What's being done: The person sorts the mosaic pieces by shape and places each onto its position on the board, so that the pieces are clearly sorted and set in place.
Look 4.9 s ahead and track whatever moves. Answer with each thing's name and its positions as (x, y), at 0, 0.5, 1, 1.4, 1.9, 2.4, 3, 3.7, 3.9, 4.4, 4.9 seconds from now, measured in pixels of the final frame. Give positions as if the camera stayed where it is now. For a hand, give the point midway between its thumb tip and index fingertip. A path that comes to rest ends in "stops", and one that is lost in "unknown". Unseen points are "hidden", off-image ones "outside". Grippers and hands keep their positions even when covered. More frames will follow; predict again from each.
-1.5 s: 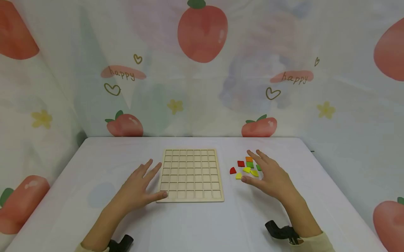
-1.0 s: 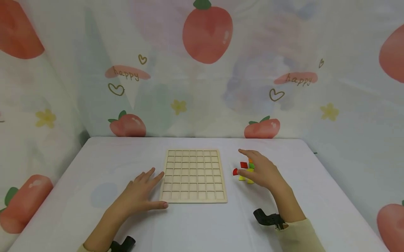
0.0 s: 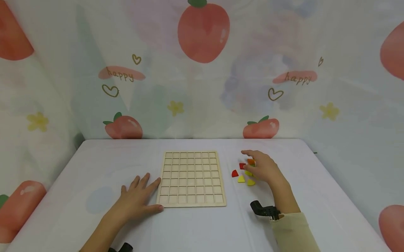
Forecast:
red square tile: (243, 166) (243, 166) (243, 167) (242, 169) (241, 169) (239, 166) (230, 163) (213, 164) (208, 163) (196, 164) (185, 165)
right hand: (250, 159) (247, 164) (247, 167) (248, 169) (247, 168) (245, 163) (236, 161) (219, 162) (214, 161) (202, 162) (191, 163)

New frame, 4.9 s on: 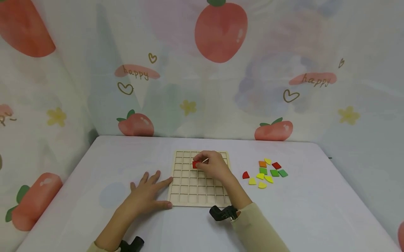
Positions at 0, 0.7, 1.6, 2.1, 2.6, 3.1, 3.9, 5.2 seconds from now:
red square tile: (196, 165) (189, 166) stops
right hand: (202, 163) (196, 164) (193, 166) (193, 164) (193, 167) (197, 162) (266, 155) (269, 165)

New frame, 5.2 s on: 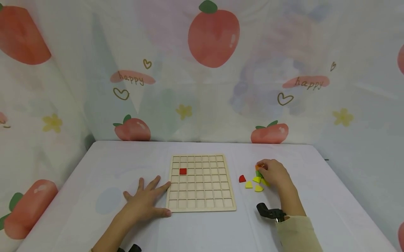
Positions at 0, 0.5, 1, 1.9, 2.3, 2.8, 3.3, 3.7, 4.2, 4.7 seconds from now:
orange square tile: (258, 168) (258, 168) (259, 168) (251, 161) (247, 160) (241, 159) (238, 159) (233, 160) (211, 166) (195, 166)
right hand: (265, 167) (265, 168) (265, 168) (256, 158) (254, 156) (249, 155) (246, 155) (240, 157) (218, 163) (203, 164)

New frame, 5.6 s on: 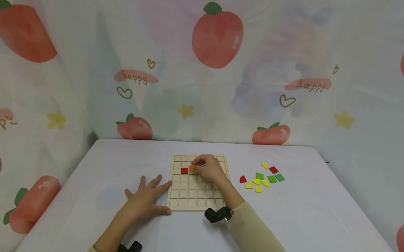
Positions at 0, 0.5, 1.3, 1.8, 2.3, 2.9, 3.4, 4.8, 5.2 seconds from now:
right hand: (200, 166) (199, 167) (199, 168) (199, 168) (198, 168) (209, 165) (228, 165) (289, 162) (289, 169)

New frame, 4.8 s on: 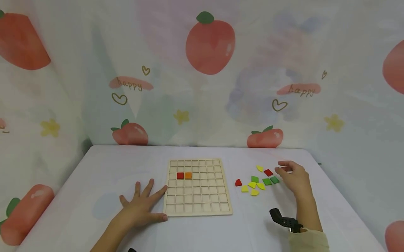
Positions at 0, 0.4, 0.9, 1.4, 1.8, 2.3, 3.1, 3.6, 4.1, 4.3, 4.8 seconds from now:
green square tile: (275, 180) (275, 180) (275, 180) (273, 180) (274, 179) (274, 179) (275, 174) (272, 169) (266, 166) (262, 165) (246, 166)
right hand: (283, 165) (283, 172) (281, 175) (280, 177) (280, 178) (281, 178) (281, 172) (277, 164) (271, 161) (267, 160) (252, 162)

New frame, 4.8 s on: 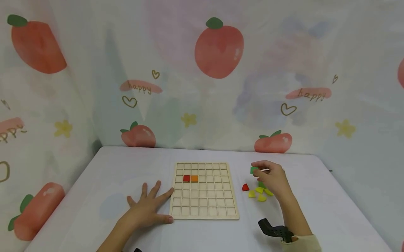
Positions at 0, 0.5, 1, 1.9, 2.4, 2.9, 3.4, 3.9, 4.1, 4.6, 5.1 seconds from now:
green square tile: (254, 170) (240, 169) (219, 161) (210, 168) (205, 174) (203, 176) stops
right hand: (259, 166) (246, 165) (225, 158) (217, 165) (211, 171) (210, 173) (209, 175) stops

